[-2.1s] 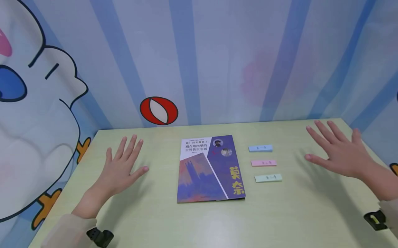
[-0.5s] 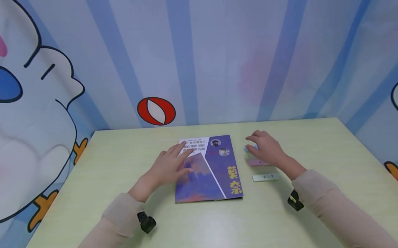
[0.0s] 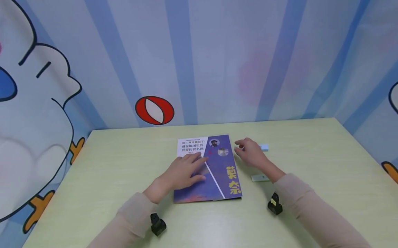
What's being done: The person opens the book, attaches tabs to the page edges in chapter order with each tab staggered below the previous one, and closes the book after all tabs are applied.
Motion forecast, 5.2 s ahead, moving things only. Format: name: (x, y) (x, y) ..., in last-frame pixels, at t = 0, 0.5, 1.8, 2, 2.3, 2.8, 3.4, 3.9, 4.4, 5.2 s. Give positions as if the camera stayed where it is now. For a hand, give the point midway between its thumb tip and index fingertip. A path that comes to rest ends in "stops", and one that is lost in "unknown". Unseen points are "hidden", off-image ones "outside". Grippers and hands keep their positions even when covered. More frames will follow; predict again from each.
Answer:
left hand: (206, 164) (212, 170) (214, 172) (213, 172) (213, 171) (215, 170) (223, 164) (228, 158) (227, 153) (211, 151)
right hand: (232, 144) (229, 147) (228, 149) (228, 149) (228, 151) (228, 150) (227, 146) (226, 145) (222, 142) (208, 141)

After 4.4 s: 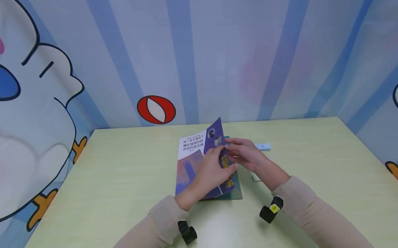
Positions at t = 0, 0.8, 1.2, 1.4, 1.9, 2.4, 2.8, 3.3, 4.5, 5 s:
purple art book: (206, 164) (207, 166) (207, 167) (207, 167) (205, 167) (197, 166) (187, 165) (179, 166) (177, 170) (177, 170)
left hand: (228, 152) (212, 150) (208, 149) (203, 149) (189, 147) (169, 148) (153, 147) (133, 152) (125, 173) (156, 155)
right hand: (223, 141) (209, 140) (206, 139) (202, 141) (196, 146) (190, 154) (183, 160) (173, 170) (171, 188) (172, 188)

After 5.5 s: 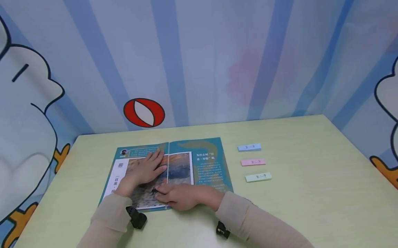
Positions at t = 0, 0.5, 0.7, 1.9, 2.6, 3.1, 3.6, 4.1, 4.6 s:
right hand: (164, 194) (164, 194) (164, 194) (201, 163) (228, 150) (236, 148) (239, 147) (244, 143) (248, 141)

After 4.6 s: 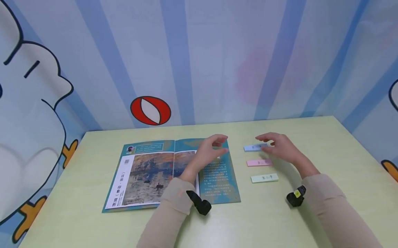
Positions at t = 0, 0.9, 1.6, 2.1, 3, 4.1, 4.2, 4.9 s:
left hand: (225, 142) (235, 144) (240, 145) (243, 146) (242, 147) (240, 145) (241, 145) (243, 151)
right hand: (254, 141) (253, 141) (250, 144) (250, 148) (247, 146) (244, 144) (244, 144) (247, 149)

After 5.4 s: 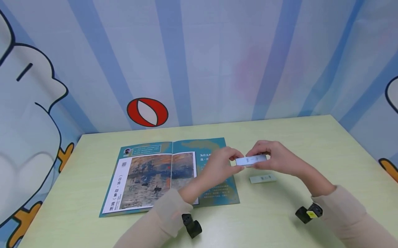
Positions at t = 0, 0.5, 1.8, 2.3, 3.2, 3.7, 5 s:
blue sticky tab pad: (251, 161) (249, 168) (248, 169) (246, 169) (243, 168) stops
blue chapter tab with writing: (251, 160) (249, 167) (248, 168) (246, 167) (243, 165) stops
left hand: (240, 161) (238, 168) (237, 168) (235, 168) stops

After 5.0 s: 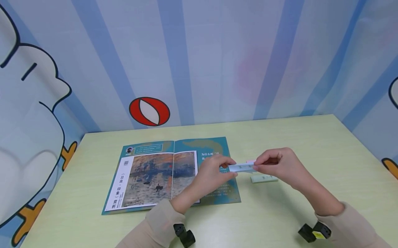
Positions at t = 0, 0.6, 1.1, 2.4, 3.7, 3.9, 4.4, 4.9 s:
blue sticky tab pad: (243, 169) (243, 169) (244, 168) (257, 197) stops
blue chapter tab with writing: (243, 167) (243, 166) (246, 160) (243, 152) (239, 143) (238, 140) (236, 141) (233, 144)
left hand: (233, 167) (233, 166) (233, 167) (246, 192) (220, 154) (218, 149) (220, 145) (222, 149)
right hand: (249, 163) (250, 164) (254, 155) (251, 147) (245, 139) (242, 136) (240, 136) (237, 138)

